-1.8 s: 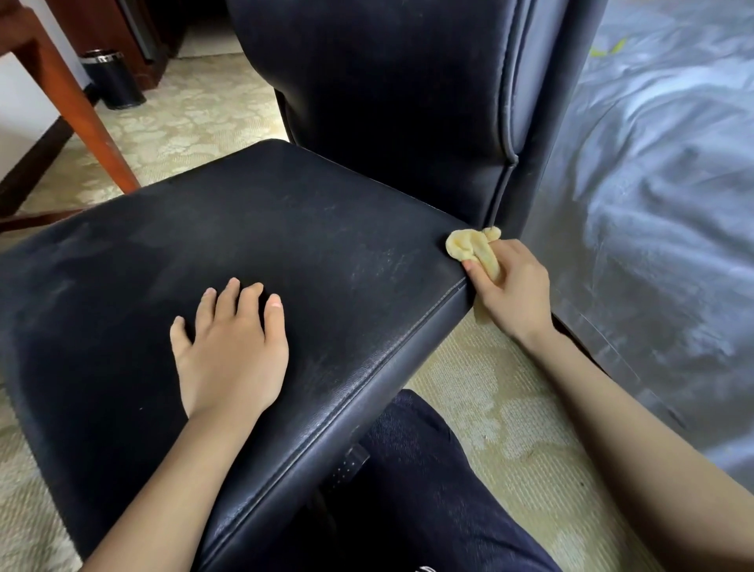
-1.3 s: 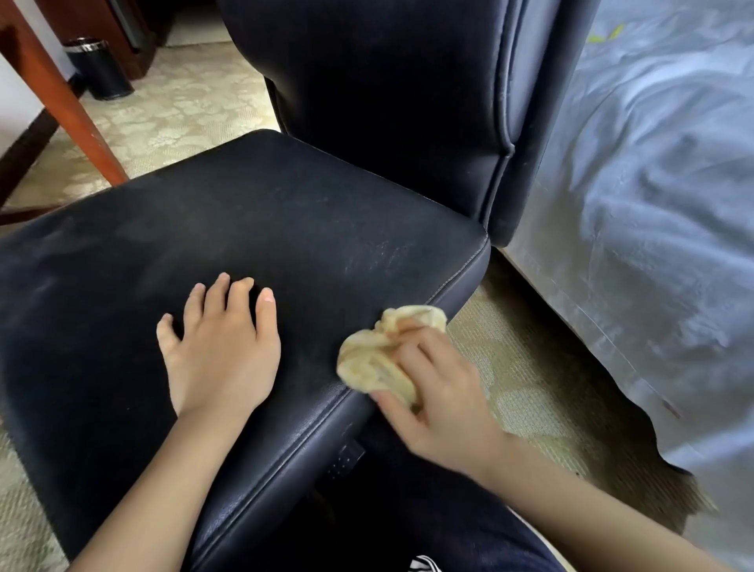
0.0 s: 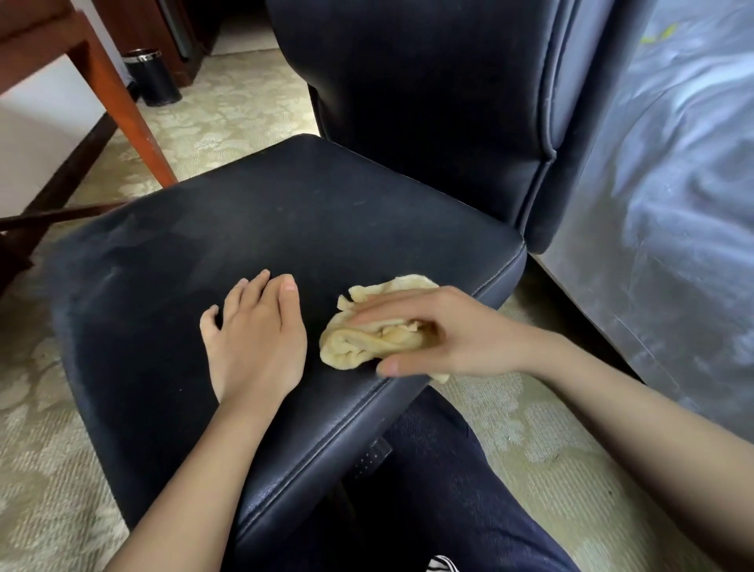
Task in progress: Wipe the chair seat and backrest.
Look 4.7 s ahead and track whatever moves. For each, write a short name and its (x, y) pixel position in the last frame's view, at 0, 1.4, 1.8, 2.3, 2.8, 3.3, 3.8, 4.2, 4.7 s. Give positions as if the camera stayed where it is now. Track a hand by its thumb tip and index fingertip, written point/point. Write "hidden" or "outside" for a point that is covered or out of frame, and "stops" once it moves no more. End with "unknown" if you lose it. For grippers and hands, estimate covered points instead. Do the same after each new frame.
yellow cleaning cloth: (375, 326) (366, 276) (278, 406) (406, 281) (222, 463) (488, 290) (247, 486) (394, 409) (429, 360)
left hand: (280, 287)/(287, 271) (280, 282)/(292, 271) (254, 270)/(293, 281) (192, 397)/(215, 353) (143, 392)/(189, 358) (144, 392)/(192, 357) (136, 398)/(183, 360) (132, 395)/(180, 361) (117, 389)/(178, 357)
right hand: (376, 363)/(351, 322) (365, 293)/(367, 266) (296, 421)/(293, 410) (406, 298)/(414, 298) (255, 456)/(237, 453) (492, 313)/(490, 296) (263, 480)/(239, 478) (406, 401)/(392, 393) (424, 387)/(410, 366)

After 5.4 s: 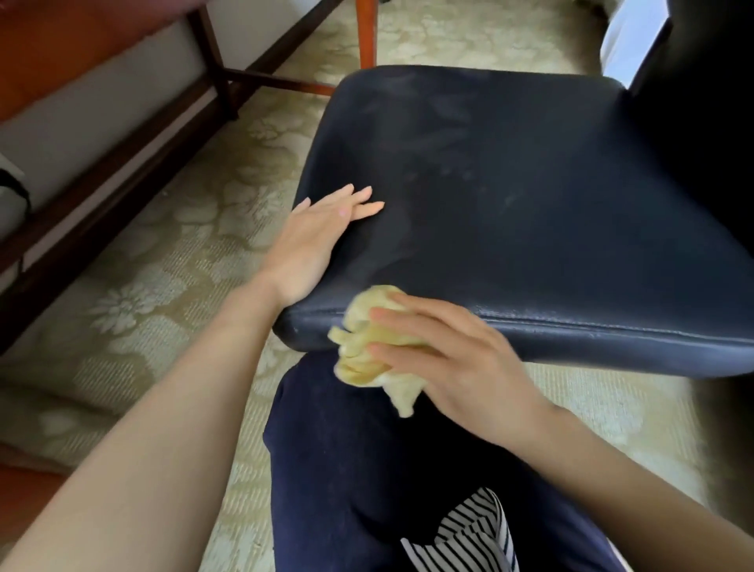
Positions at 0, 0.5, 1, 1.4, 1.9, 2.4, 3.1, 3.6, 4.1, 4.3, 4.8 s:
yellow cleaning cloth: (373, 344) (422, 177) (365, 157) (361, 302) (434, 199) (369, 360) (370, 457) (386, 316) (310, 183) (321, 246) (467, 235)
black leather swivel chair: (577, 195) (574, 176) (565, 160) (569, 176) (564, 169) (569, 183) (555, 180) (543, 176) (535, 153) (536, 160) (551, 158)
left hand: (340, 209)/(382, 199) (311, 188)/(336, 169) (306, 179)/(321, 161) (305, 183)/(329, 171) (321, 213)/(359, 202) (313, 251)/(365, 241) (328, 243)/(373, 250) (313, 259)/(358, 241) (306, 269)/(289, 229) (294, 273)/(276, 230) (343, 268)/(329, 215)
right hand: (411, 340)/(378, 339) (449, 177)/(433, 185) (394, 157)/(373, 152) (392, 310)/(358, 304) (461, 205)/(440, 206) (407, 361)/(374, 365) (340, 473)/(345, 454) (410, 311)/(398, 311) (324, 165)/(314, 175) (339, 230)/(324, 242) (483, 245)/(465, 240)

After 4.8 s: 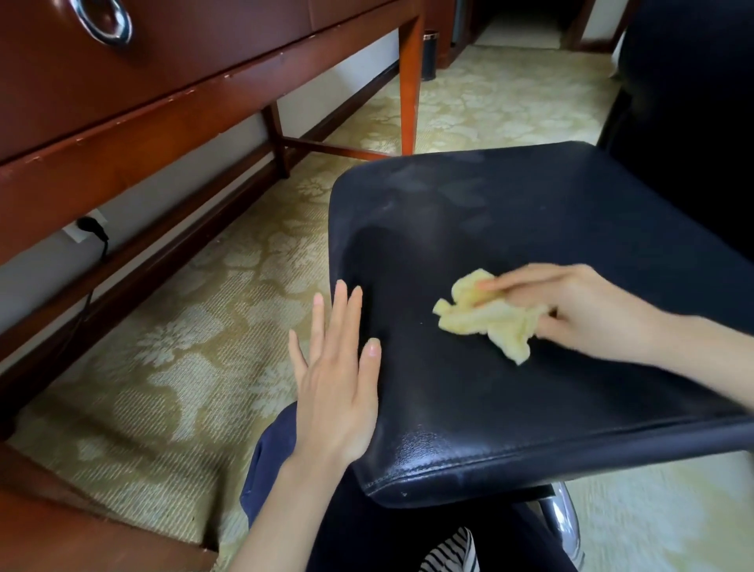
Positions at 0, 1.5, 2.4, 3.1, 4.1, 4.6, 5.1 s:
yellow cleaning cloth: (489, 314) (450, 392) (371, 232) (511, 324) (343, 264) (438, 417) (717, 453)
black leather swivel chair: (577, 242) (605, 248) (574, 228) (582, 231) (580, 239) (568, 241) (556, 235)
left hand: (365, 339)/(357, 287) (314, 280)/(308, 253) (313, 303)/(307, 271) (310, 296)/(316, 271) (301, 310)/(289, 277) (295, 314)/(290, 286) (366, 299)/(333, 285)
right hand: (505, 325)/(487, 318) (459, 372)/(432, 378) (394, 233)/(364, 228) (520, 303)/(489, 304) (371, 264)/(331, 261) (482, 422)/(430, 425) outside/(733, 431)

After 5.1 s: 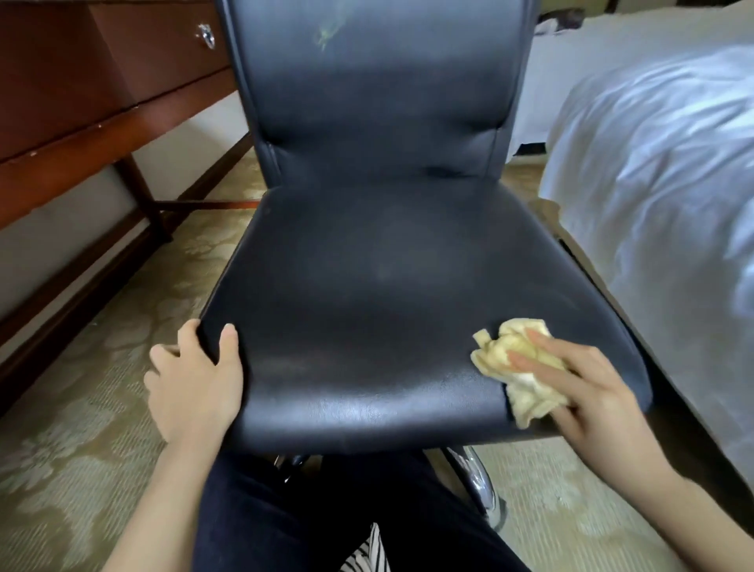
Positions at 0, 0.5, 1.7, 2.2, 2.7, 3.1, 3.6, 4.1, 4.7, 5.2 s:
yellow cleaning cloth: (520, 368) (512, 239) (222, 240) (279, 280) outside hidden hidden hidden hidden hidden
black leather swivel chair: (395, 236) (378, 238) (351, 207) (344, 209) (283, 132) stops
left hand: (228, 327)/(199, 323) (252, 305)/(236, 297) (240, 258)/(221, 238) (285, 319)/(266, 291) outside unknown
right hand: (560, 393)/(519, 348) (531, 253)/(519, 251) (236, 234)/(230, 247) (298, 279)/(288, 288) outside unknown

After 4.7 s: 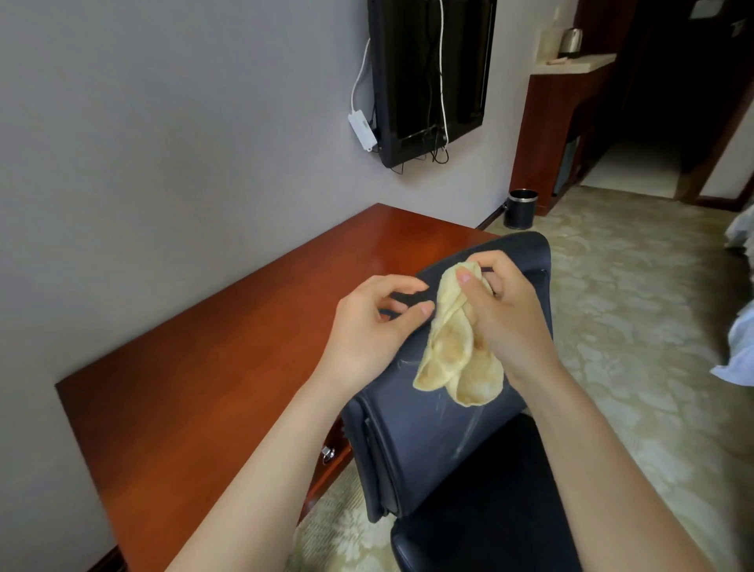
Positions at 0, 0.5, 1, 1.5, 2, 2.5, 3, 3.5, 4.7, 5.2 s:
yellow cleaning cloth: (459, 339) (443, 341) (467, 270) (393, 314) (523, 248) (448, 258) (479, 256) (535, 242) (430, 290) (398, 367)
black leather swivel chair: (483, 472) (483, 472) (468, 483) (494, 461) (486, 464) (473, 459) (483, 456) (489, 456) (460, 484) (494, 466)
left hand: (429, 303)/(430, 288) (441, 317)/(456, 310) (385, 292)/(393, 288) (363, 277)/(387, 304) (371, 274)/(394, 300) (377, 273)/(376, 312) (389, 292)/(381, 316) (392, 301)/(412, 280) (368, 375)/(362, 294) (379, 378)/(390, 297)
right hand: (461, 269)/(457, 270) (431, 358)/(446, 315) (455, 277)/(460, 284) (381, 317)/(388, 304) (518, 249)/(523, 263) (436, 271)/(439, 268) (480, 270)/(477, 264) (521, 250)/(527, 258) (418, 312)/(416, 308) (405, 386)/(388, 373)

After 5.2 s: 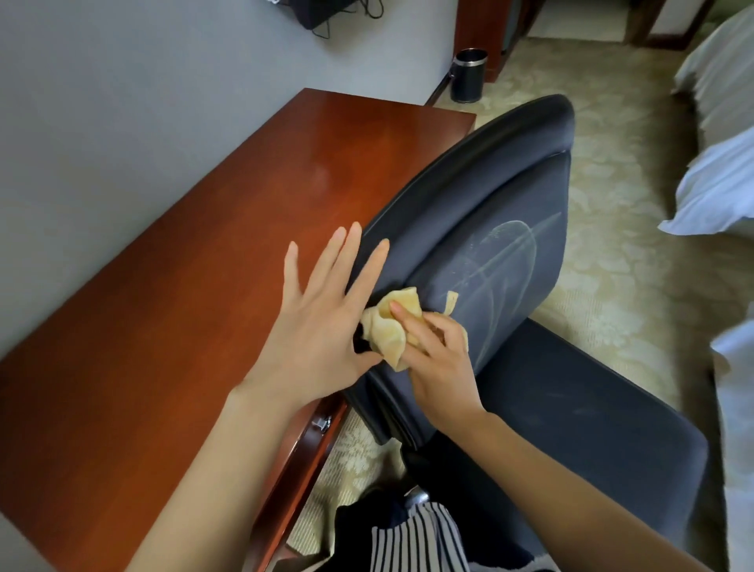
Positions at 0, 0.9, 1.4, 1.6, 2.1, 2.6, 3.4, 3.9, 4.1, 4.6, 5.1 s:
yellow cleaning cloth: (397, 324) (536, 179) (428, 299) (447, 265) (579, 162) (507, 225) (530, 226) (550, 184) (475, 227) (452, 265) (543, 185)
black leather swivel chair: (501, 383) (501, 350) (520, 344) (525, 340) (516, 333) (534, 320) (507, 362) (511, 340) (523, 337) (530, 354) (503, 356)
left hand: (380, 352)/(377, 238) (434, 249)/(439, 193) (435, 269)/(440, 191) (435, 271)/(434, 197) (416, 272)/(427, 201) (412, 264)/(429, 194) (413, 254)/(437, 195) (409, 256)/(432, 196) (406, 252)/(431, 193) (414, 241)/(443, 188) (409, 227)/(436, 184)
right hand: (411, 347)/(385, 334) (517, 200)/(516, 218) (421, 311)/(413, 294) (448, 287)/(439, 270) (576, 168)/(567, 177) (492, 243)/(486, 261) (515, 249)/(505, 255) (531, 215)/(522, 220) (469, 268)/(452, 256) (464, 298)/(448, 283) (536, 211)/(527, 209)

